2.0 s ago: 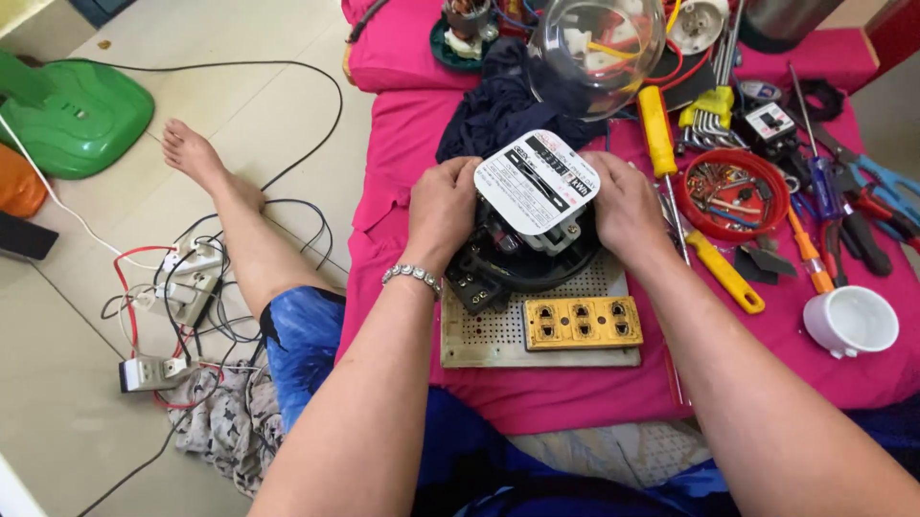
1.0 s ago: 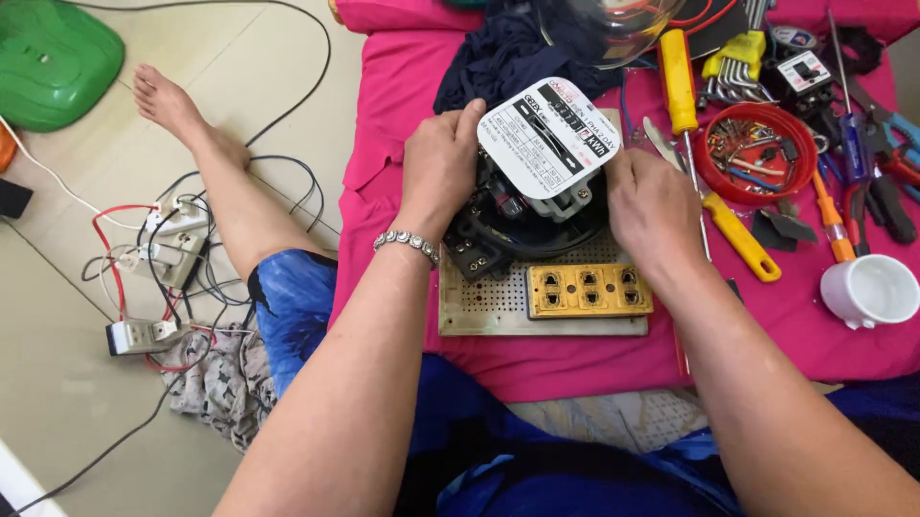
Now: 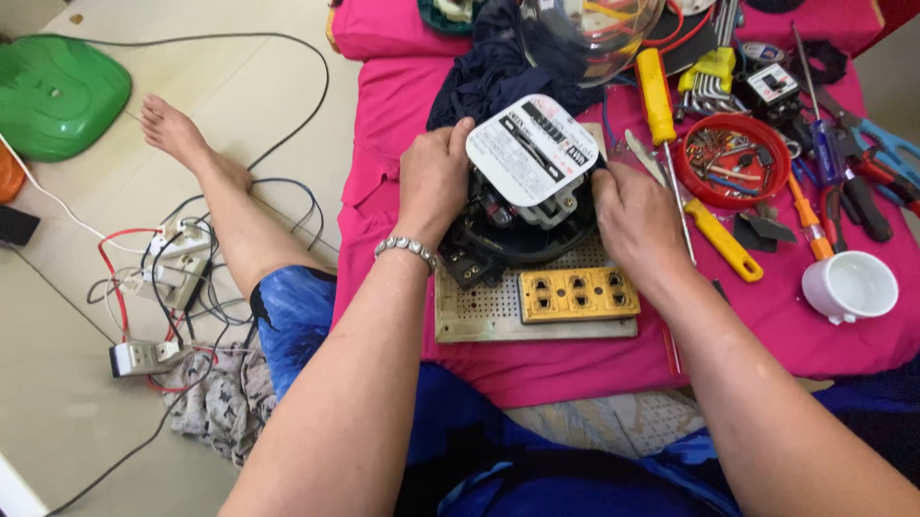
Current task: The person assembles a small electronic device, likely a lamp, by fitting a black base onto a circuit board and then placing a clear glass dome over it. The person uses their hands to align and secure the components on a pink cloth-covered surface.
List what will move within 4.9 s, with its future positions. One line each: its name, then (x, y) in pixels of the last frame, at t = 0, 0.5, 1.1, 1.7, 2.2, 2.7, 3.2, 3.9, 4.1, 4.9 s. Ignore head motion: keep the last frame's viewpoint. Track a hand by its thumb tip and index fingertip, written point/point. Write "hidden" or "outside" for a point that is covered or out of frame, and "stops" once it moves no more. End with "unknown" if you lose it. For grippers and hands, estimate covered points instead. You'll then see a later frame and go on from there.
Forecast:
left hand: (468, 121)/(473, 159) (471, 128)/(475, 159) (475, 124)/(479, 148) (481, 119)/(482, 147) (450, 176)/(449, 169) (449, 175)/(455, 166) (453, 124)/(465, 123) (473, 129)/(479, 140) (473, 129)/(477, 142) (436, 108)/(447, 114)
right hand: (601, 175)/(590, 193) (611, 143)/(598, 169) (592, 139)/(579, 150) (598, 154)/(580, 147) (594, 151)/(588, 147) (594, 147)/(582, 148) (587, 166)/(578, 174) (579, 146)/(571, 151) (579, 147)/(573, 154) (579, 149)/(570, 161)

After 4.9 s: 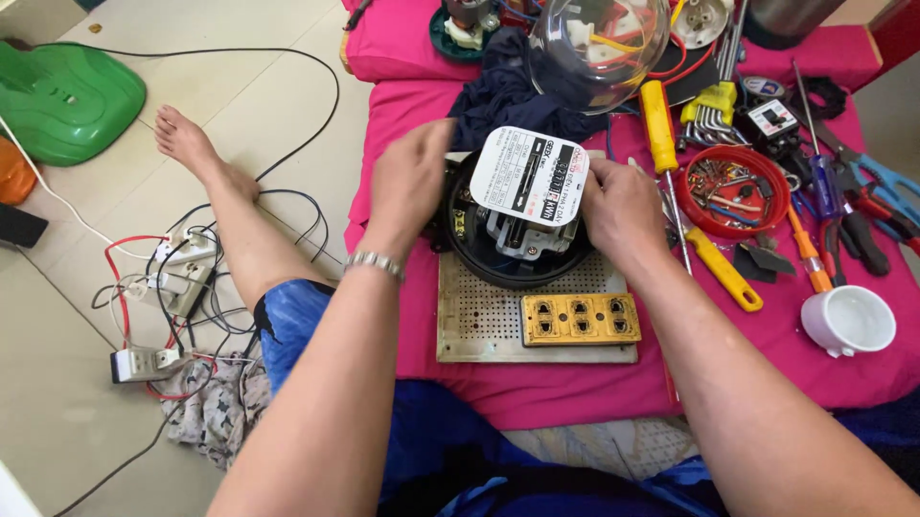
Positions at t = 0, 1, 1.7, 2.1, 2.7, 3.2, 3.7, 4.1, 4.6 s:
black electric meter with white faceplate: (522, 208) (542, 186) stops
left hand: (443, 128)/(453, 133) (467, 163)/(468, 159) (466, 159)/(468, 161) (474, 164)/(470, 158) (473, 166)/(468, 153) (477, 160)/(474, 149) (477, 162)/(476, 152) (477, 156)/(478, 148) (472, 214)/(464, 185)
right hand: (581, 169)/(572, 180) (622, 146)/(606, 160) (602, 164)/(595, 165) (621, 149)/(606, 182) (609, 175)/(609, 169) (612, 176)/(608, 167) stops

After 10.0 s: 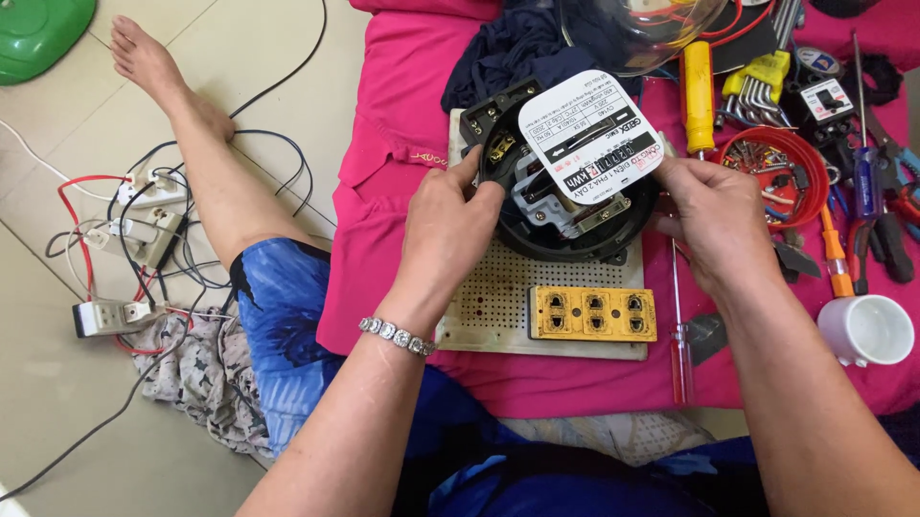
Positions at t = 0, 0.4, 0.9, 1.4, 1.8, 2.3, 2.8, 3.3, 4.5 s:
black electric meter with white faceplate: (572, 167) (571, 168) (574, 171) (576, 172) (576, 165) (563, 166) (605, 163) (584, 170) (593, 178)
left hand: (488, 188)/(477, 151) (487, 193)/(478, 155) (489, 203)/(477, 164) (483, 147)/(491, 134) (466, 109)/(465, 121) (471, 100)/(472, 121) (471, 161)/(485, 193) (442, 206)/(446, 215) (487, 184)/(496, 195)
right hand: (661, 159)/(646, 171) (658, 161)/(644, 168) (660, 159)/(647, 171) (662, 155)/(645, 175) (681, 194)/(645, 229) (658, 190)/(639, 209) (720, 127)/(668, 147) (731, 128)/(665, 151) (678, 179)/(668, 168)

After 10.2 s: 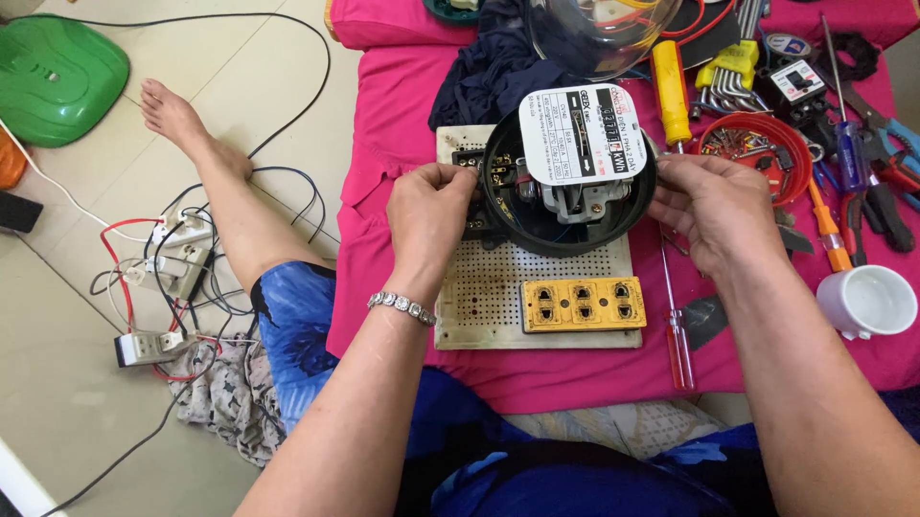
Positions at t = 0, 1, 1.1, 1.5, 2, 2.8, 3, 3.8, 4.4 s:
clear glass dome cover: (602, 24) (602, 24) (602, 24) (602, 24) (602, 24) (602, 10) outside outside (585, 124)
left hand: (466, 176)/(471, 186) (466, 177)/(471, 187) (465, 177)/(470, 186) (465, 176)/(470, 185) (460, 125)/(457, 129) (558, 30)/(530, 11) (566, 15)/outside outside (528, 116)/(481, 103)
right hand: (670, 162)/(664, 159) (668, 159)/(662, 156) (667, 159)/(662, 156) (666, 160)/(657, 155) (676, 133)/(666, 135) outside/(647, 4) outside outside/(707, 9) (664, 112)/(662, 112)

